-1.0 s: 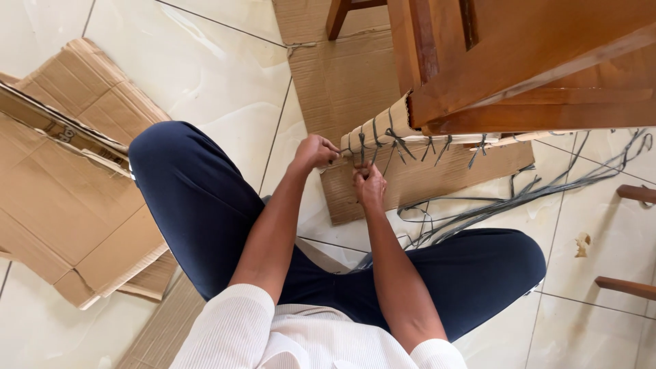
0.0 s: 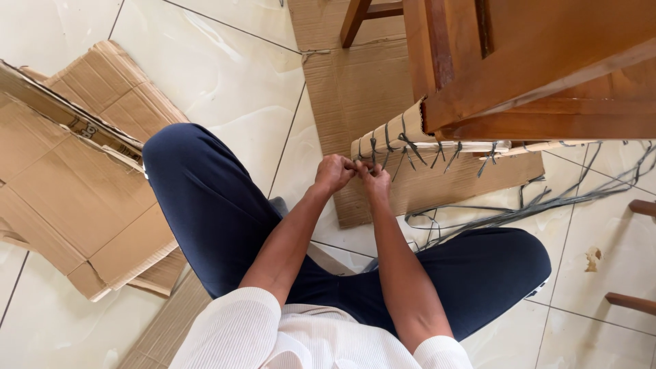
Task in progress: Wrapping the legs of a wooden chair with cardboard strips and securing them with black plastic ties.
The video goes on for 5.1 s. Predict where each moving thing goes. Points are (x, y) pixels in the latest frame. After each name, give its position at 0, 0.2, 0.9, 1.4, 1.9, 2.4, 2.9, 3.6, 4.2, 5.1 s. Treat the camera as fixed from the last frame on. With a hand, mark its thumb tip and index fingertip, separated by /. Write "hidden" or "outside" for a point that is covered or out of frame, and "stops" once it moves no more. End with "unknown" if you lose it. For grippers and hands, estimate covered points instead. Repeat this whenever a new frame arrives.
black plastic tie: (360, 159) (359, 159) (358, 158) (355, 158) (353, 157) (354, 158) (354, 158) (357, 158) (354, 155) (326, 140)
left hand: (354, 172)/(357, 168) (354, 175)/(354, 170) (349, 166)/(351, 162) (350, 156)/(350, 161) (350, 156)/(351, 161) (348, 160)/(348, 162) (349, 163)/(348, 159) (347, 160)/(344, 159) (349, 166)/(346, 161) (363, 187)/(359, 183)
right hand: (358, 162)/(360, 163) (360, 164)/(364, 164) (357, 166)/(357, 161) (353, 164)/(356, 162) (355, 162)/(359, 160) (354, 166)/(354, 161) (354, 164)/(359, 163) (359, 163)/(362, 168) (372, 168)/(369, 163) (369, 201)/(374, 201)

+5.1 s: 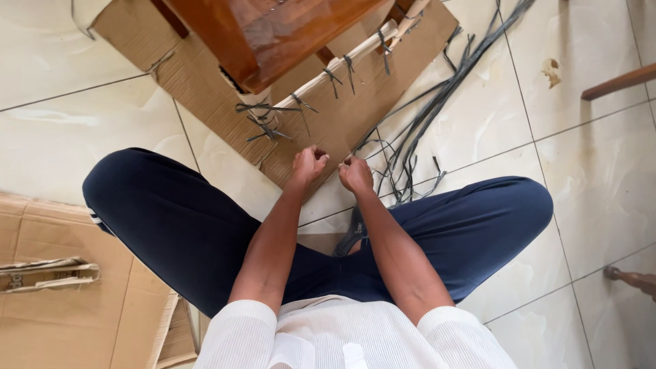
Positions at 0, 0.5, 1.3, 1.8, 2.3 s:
right hand: (341, 165)/(347, 161) (338, 181)/(351, 176) (337, 172)/(348, 163) (377, 163)/(387, 152) (370, 167)/(375, 168)

